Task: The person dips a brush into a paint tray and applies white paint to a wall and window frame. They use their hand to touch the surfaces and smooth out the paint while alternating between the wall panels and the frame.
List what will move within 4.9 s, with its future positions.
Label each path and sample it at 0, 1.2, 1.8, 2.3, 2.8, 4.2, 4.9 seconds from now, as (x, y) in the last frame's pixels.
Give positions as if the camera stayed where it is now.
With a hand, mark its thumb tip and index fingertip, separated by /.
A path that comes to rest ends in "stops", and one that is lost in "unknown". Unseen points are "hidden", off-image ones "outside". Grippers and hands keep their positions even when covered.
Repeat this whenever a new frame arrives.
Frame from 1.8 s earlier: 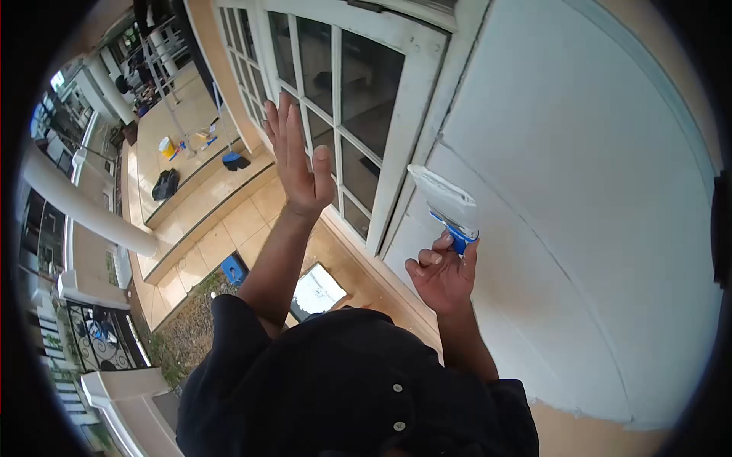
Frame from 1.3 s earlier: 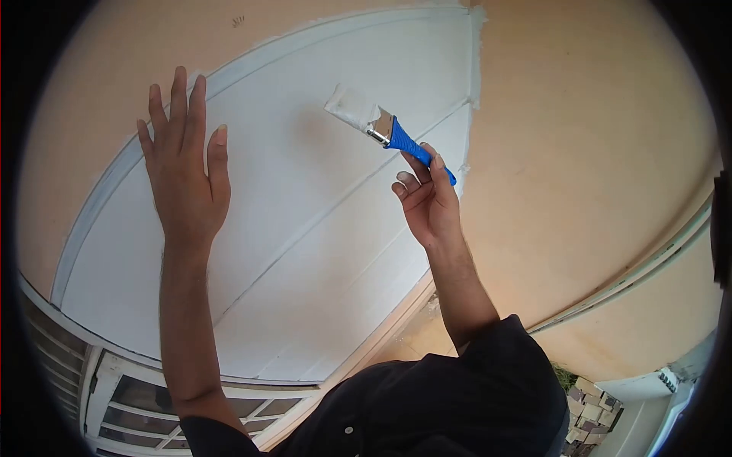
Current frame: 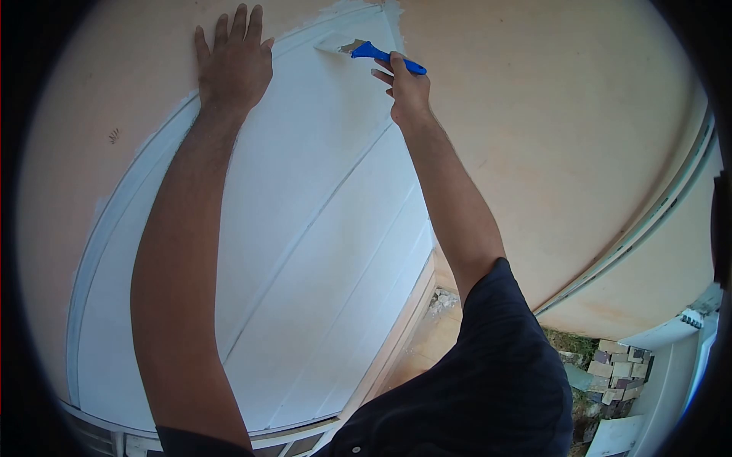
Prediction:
blue-handled paintbrush: (368, 50) (418, 129) (400, 27) (408, 38) (392, 41) (402, 50) (384, 42)
left hand: (262, 40)/(255, 7) (252, 50)/(246, 17) (244, 52)/(235, 19) (242, 56)/(228, 28) (241, 57)/(224, 32) (253, 53)/(224, 46) (258, 56)/(230, 45)
right hand: (395, 54)/(389, 55) (436, 123)/(433, 125) (422, 32)/(419, 28) (429, 38)/(425, 36) (408, 46)/(404, 41) (418, 57)/(410, 50) (421, 50)/(404, 50)

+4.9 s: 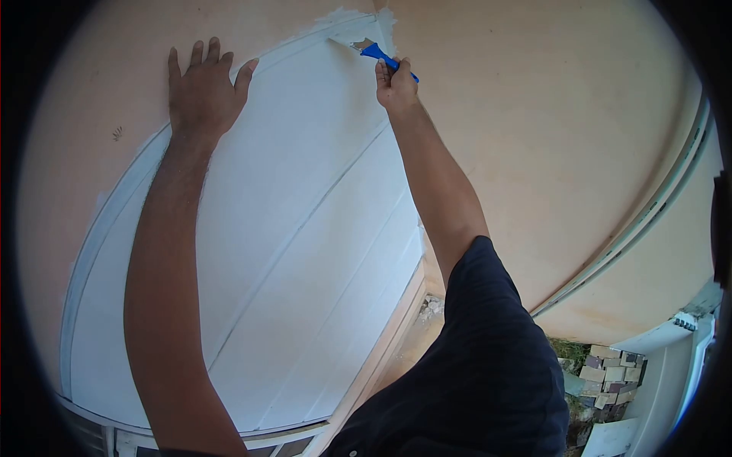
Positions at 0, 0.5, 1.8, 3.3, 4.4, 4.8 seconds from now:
blue-handled paintbrush: (373, 51) (380, 93) (364, 31) (374, 91) (391, 140) (375, 117)
left hand: (249, 65)/(223, 54) (254, 74)/(238, 42) (233, 80)/(212, 49) unknown
right hand: (409, 59)/(391, 59) (412, 92)/(399, 97) (389, 8)/(385, 17) (400, 70)/(395, 82) (419, 126)/(411, 134) (398, 96)/(394, 108)

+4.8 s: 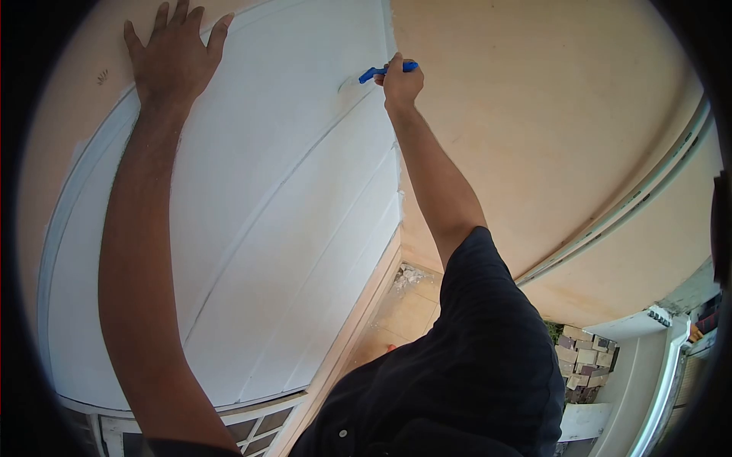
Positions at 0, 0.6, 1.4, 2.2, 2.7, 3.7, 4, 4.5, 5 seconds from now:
blue-handled paintbrush: (372, 73) outside outside outside outside outside (402, 1) outside outside
right hand: (398, 55)/(392, 66) outside outside outside outside outside outside/(428, 3) outside outside

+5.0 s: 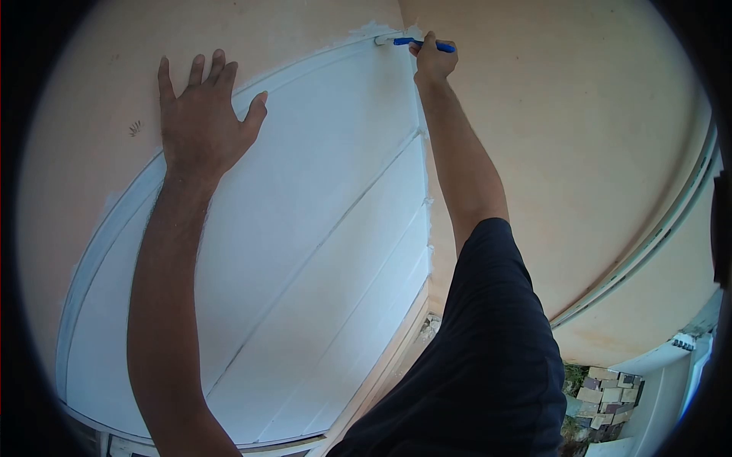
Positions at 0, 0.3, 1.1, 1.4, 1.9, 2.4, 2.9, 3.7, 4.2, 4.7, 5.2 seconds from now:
blue-handled paintbrush: (408, 42) (391, 45) (422, 44) (396, 43) (379, 51) (386, 40) (416, 38) (425, 99) (433, 135) (417, 78) (423, 36)
left hand: (247, 98)/(225, 65) (247, 98)/(225, 65) (246, 99)/(225, 67) (247, 101)/(227, 67) (244, 102)/(224, 68) (242, 104)/(223, 68) (245, 101)/(226, 66) (241, 103)/(231, 65) (240, 99)/(229, 64) (268, 94)/(238, 51) (267, 98)/(231, 52)
right hand: (430, 32)/(432, 40) (413, 34)/(418, 45) (444, 33)/(446, 46) (406, 30)/(414, 44) (412, 31)/(414, 46) (411, 24)/(412, 33) (434, 29)/(436, 37) (446, 95)/(445, 101) (443, 122)/(446, 131) (427, 59)/(432, 68) (446, 34)/(443, 39)

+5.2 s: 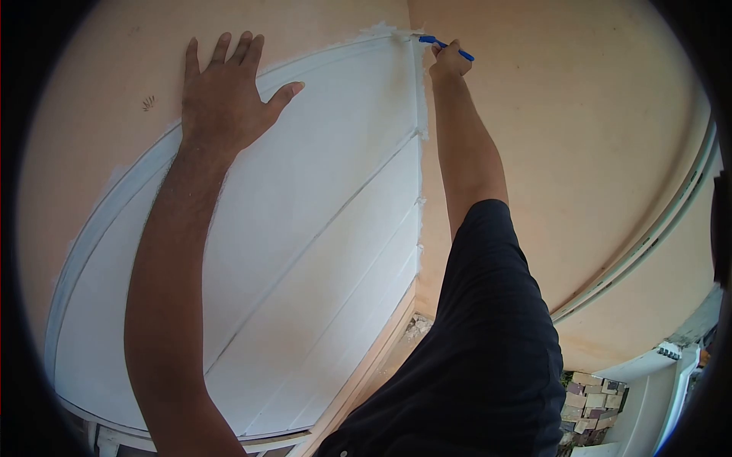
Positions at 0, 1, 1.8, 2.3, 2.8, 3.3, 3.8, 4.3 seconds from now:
blue-handled paintbrush: (431, 41) (434, 133) (431, 59) (442, 41) (461, 289) (391, 305) (277, 407) (172, 438)
left hand: (286, 86)/(255, 37) (277, 91)/(252, 42) (276, 94)/(253, 44) (279, 90)/(250, 45) (294, 100)/(260, 52) (286, 381)/(259, 362) outside outside
right hand: (454, 40)/(450, 46) (447, 123)/(449, 129) (450, 52)/(450, 59) (468, 41)/(460, 46) (485, 294)/(475, 293) (427, 305)/(410, 306) (293, 388)/(287, 397) (192, 437)/(177, 428)

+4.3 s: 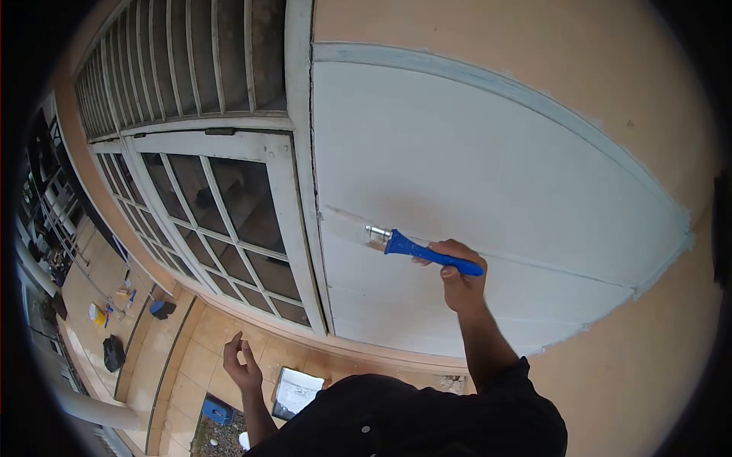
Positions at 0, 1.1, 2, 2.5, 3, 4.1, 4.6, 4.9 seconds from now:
blue-handled paintbrush: (399, 243) (431, 71) (356, 56) (463, 76) (543, 113) (653, 181) (632, 180) (556, 136)
left hand: (244, 342)/(241, 333) (302, 78)/outside (237, 108)/(242, 38) (259, 111)/(268, 37) (243, 125)/(252, 47) (332, 109)/(348, 34) (337, 104)/(358, 35) unknown
right hand: (432, 269)/(422, 247) (476, 99)/(464, 76) (387, 63)/(378, 42) (494, 104)/(485, 77) (571, 146)/(569, 122) (658, 204)/(661, 188) (632, 199)/(635, 191) (552, 166)/(564, 174)

